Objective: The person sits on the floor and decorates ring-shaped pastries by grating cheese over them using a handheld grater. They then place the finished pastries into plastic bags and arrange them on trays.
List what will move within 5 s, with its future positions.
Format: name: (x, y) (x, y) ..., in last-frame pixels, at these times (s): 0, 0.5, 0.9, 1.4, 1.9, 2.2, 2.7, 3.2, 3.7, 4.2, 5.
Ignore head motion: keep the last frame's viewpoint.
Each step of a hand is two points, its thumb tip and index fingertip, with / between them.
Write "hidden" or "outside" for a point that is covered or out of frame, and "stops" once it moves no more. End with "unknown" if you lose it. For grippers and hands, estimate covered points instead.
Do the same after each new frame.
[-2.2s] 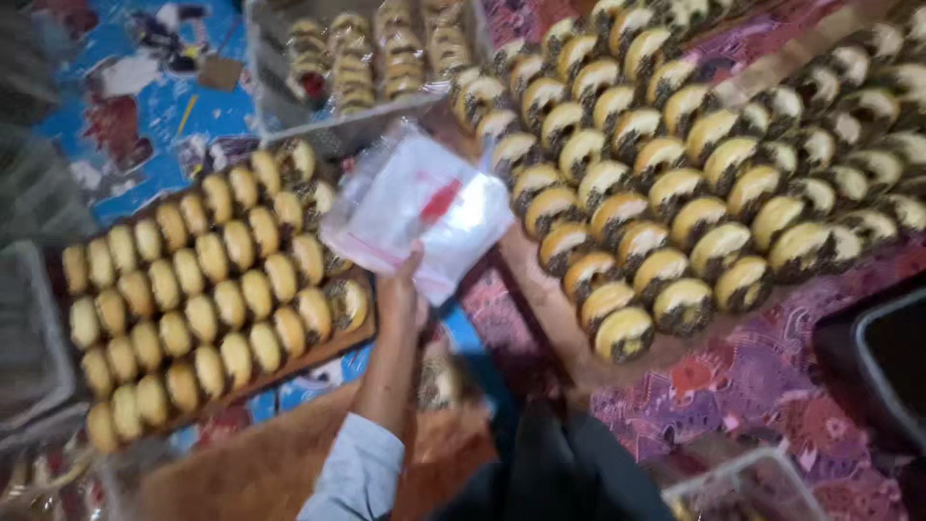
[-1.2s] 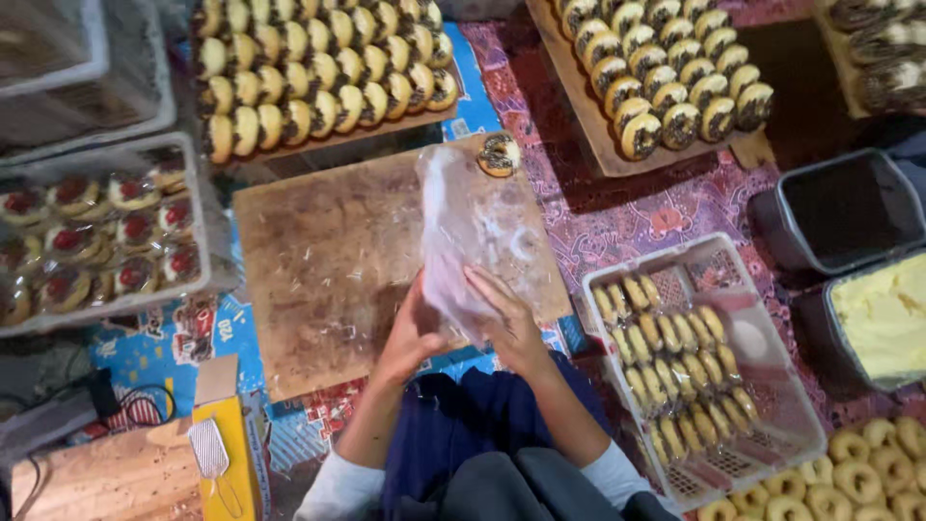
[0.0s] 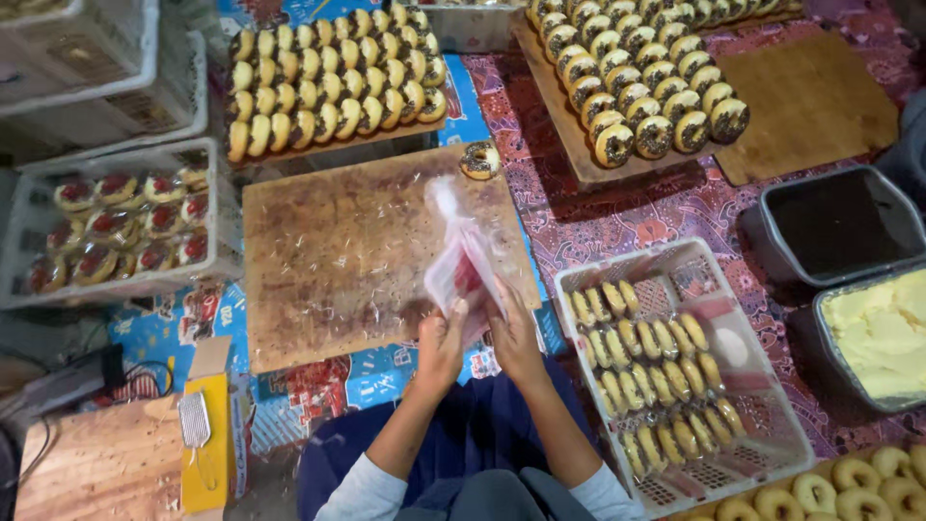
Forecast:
clear packet of plastic bags: (463, 263) (478, 290) (548, 261) (530, 153) (514, 120) (520, 150) stops
stack of clear bags with red logo: hidden (507, 306) (558, 279) (391, 226) (357, 281) (394, 329) (326, 467) (333, 467) (398, 395) (405, 395) (386, 396)
left hand: (461, 308)/(472, 299) (499, 319)/(514, 317) (553, 293)/(562, 296) (376, 251)/(385, 240) (351, 300)/(353, 286) (383, 342)/(381, 334) (331, 466)/(316, 451) (327, 475)/(316, 454) (387, 387)/(369, 371) (406, 374)/(406, 367) (407, 348)/(399, 337)
right hand: (488, 306)/(494, 273) (515, 344)/(508, 325) (546, 311)/(547, 301) (532, 156)/(532, 161) (519, 117)/(520, 97) (416, 321)/(387, 299) (449, 334)/(458, 316) (322, 359)/(330, 331) (407, 382)/(411, 380) (406, 376)/(422, 356) (451, 369)/(451, 349)

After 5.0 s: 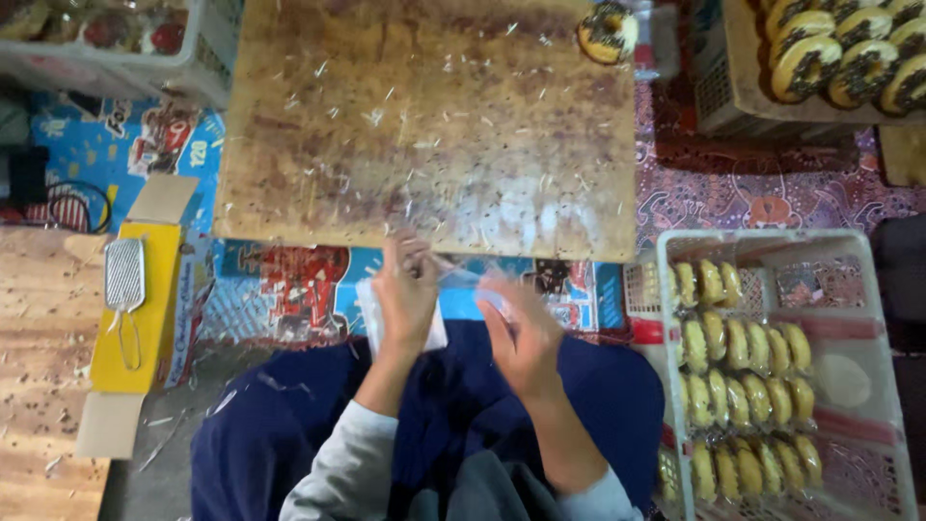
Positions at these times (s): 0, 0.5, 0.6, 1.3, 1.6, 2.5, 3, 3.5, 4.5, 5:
single clear plastic bag: (456, 275) (516, 158) (489, 140) (474, 175) (490, 213) (329, 444) (320, 415) (269, 421) (315, 416) (323, 382)
donut with chocolate sprinkles: (608, 33) (608, 33) (608, 33) (482, 186) (496, 224) (316, 476) (304, 437) (252, 430) (304, 423) (317, 389)
left hand: (428, 260)/(421, 243) (474, 133)/(467, 124) (447, 120)/(446, 112) (405, 160)/(434, 132) (518, 275)/(445, 223) (304, 421)/(308, 407) (274, 457)/(271, 437) (242, 458)/(261, 459) (282, 441)/(297, 448) (299, 420)/(307, 431)
right hand: (484, 301)/(492, 277) (572, 123)/(577, 114) (600, 79)/(653, 11) (485, 223)/(517, 164) (482, 252)/(523, 209) (304, 431)/(270, 417) (356, 423)/(343, 386) (327, 369)/(335, 378) (336, 396)/(350, 397) (403, 333)/(402, 315)

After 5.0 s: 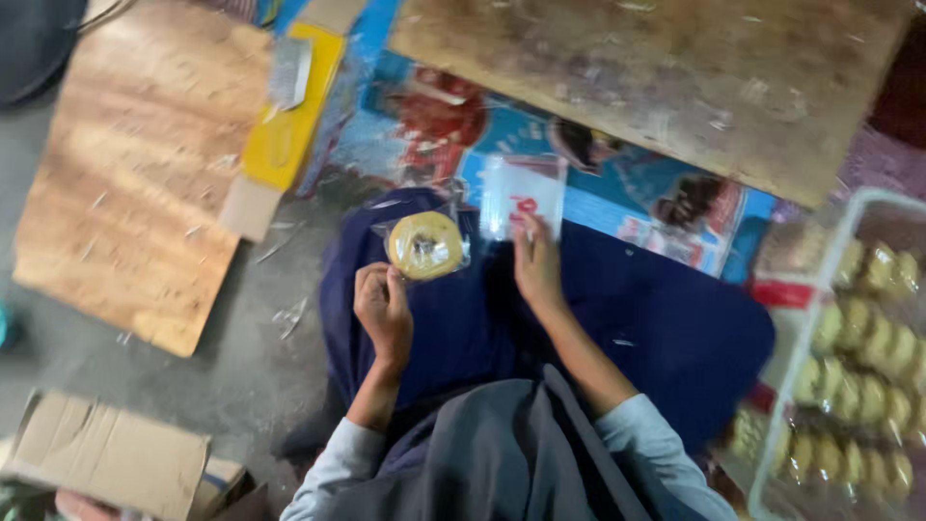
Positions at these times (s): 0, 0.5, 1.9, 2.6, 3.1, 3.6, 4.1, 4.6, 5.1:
single clear plastic bag: (425, 243) (852, 284) hidden hidden hidden hidden hidden hidden hidden
donut with chocolate sprinkles: (425, 245) (852, 284) hidden hidden hidden hidden hidden hidden hidden
stained brown wooden board: (651, 72) (651, 72) (570, 13) outside outside outside outside outside outside
left hand: (396, 269)/(400, 283) (553, 267)/(546, 285) (446, 143)/(457, 135) (204, 89)/(214, 50) (68, 189)/(69, 181) (98, 138)/(71, 158) outside outside (94, 171)/(106, 181)
right hand: (508, 225)/(510, 208) (844, 291)/(856, 300) (764, 94)/(760, 77) outside outside outside outside outside outside

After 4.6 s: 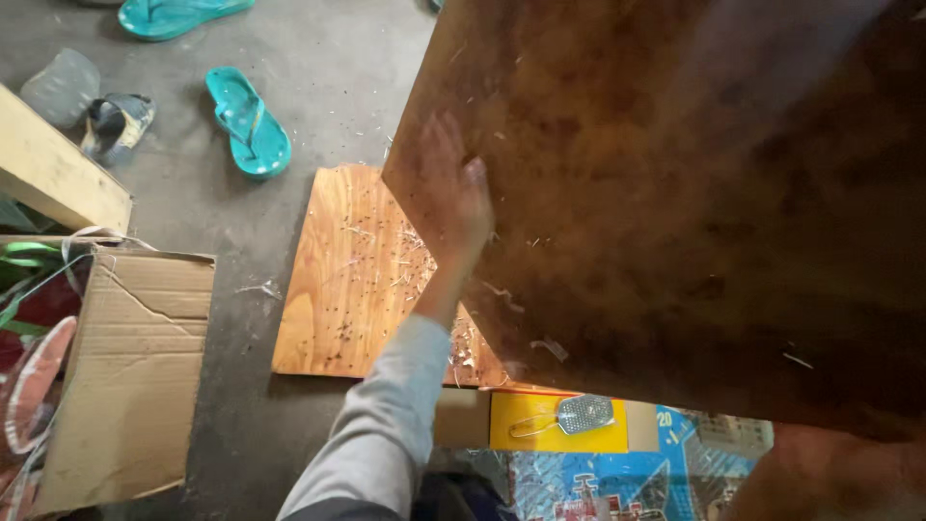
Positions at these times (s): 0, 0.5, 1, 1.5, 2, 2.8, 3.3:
stained brown wooden board: (680, 195) (720, 208) (791, 205) (696, 217) (535, 249) outside outside
left hand: (478, 171)/(456, 139) (457, 239)/(442, 232) (477, 268)/(446, 248) (597, 273)/(570, 209) (437, 286)/(458, 306) outside outside
right hand: (904, 408)/outside outside outside outside (691, 428)/(692, 387) outside outside

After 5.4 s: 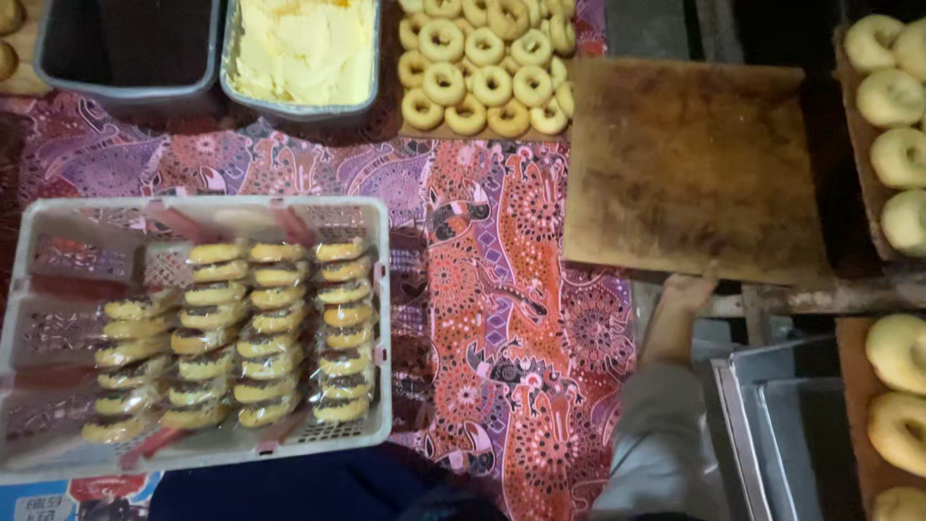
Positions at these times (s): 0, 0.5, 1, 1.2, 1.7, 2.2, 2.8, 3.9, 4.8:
right hand: (738, 246)/(734, 217) (687, 236)/(694, 225) (553, 126)/(562, 112) (503, 166)/(508, 151) (319, 156)/(311, 117) outside outside (39, 380)/(37, 369) outside

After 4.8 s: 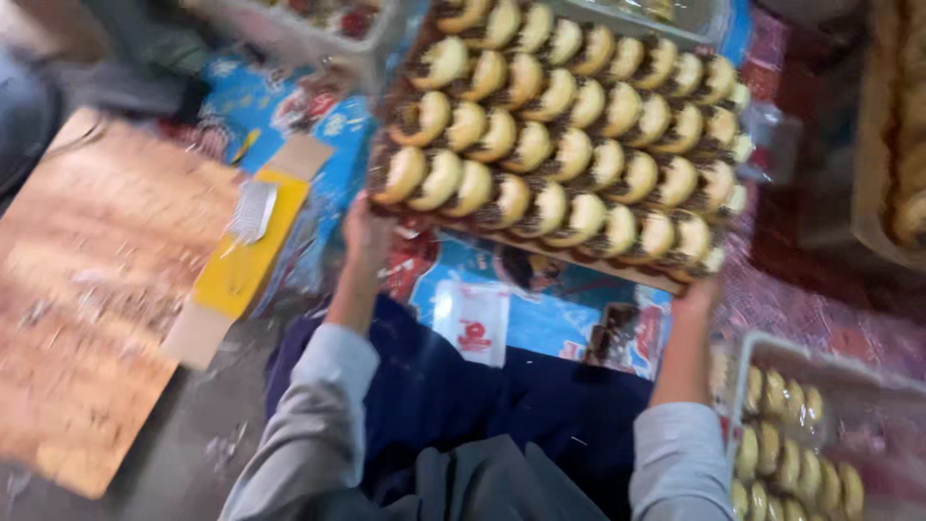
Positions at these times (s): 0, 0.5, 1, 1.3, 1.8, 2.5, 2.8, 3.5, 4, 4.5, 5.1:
small metal hand grater: (252, 211) (252, 211) (122, 248) (155, 248) (258, 257) (183, 251) (181, 249) (181, 250) (201, 287) (173, 259) (348, 223)
yellow cardboard cheese box: (250, 246) (250, 246) (271, 242) (307, 244) (315, 239) (310, 248) (308, 246) (316, 243) (305, 242) (276, 246) (260, 251)
small piece of cheese: hidden hidden hidden hidden hidden hidden hidden hidden (351, 233) (347, 240) (478, 227)
left hand: (368, 178)/(385, 166) (269, 255)/(231, 237) (190, 278)/(193, 281) (226, 283)/(217, 284) (301, 313)/(258, 277) (236, 279)/(237, 289) (232, 279)/(237, 284) (229, 289)/(230, 301) (223, 315)/(232, 320) (216, 312)/(234, 324) (370, 277)/(386, 282)
right hand: (732, 238)/(712, 225) (530, 257)/(523, 255) (226, 228)/(223, 216) (326, 248)/(336, 243) (349, 253)/(346, 246) (322, 234)/(325, 223) (323, 266)/(311, 228) (319, 232)/(333, 219) (342, 235)/(340, 225) (352, 238)/(346, 238) (485, 232)/(483, 230)

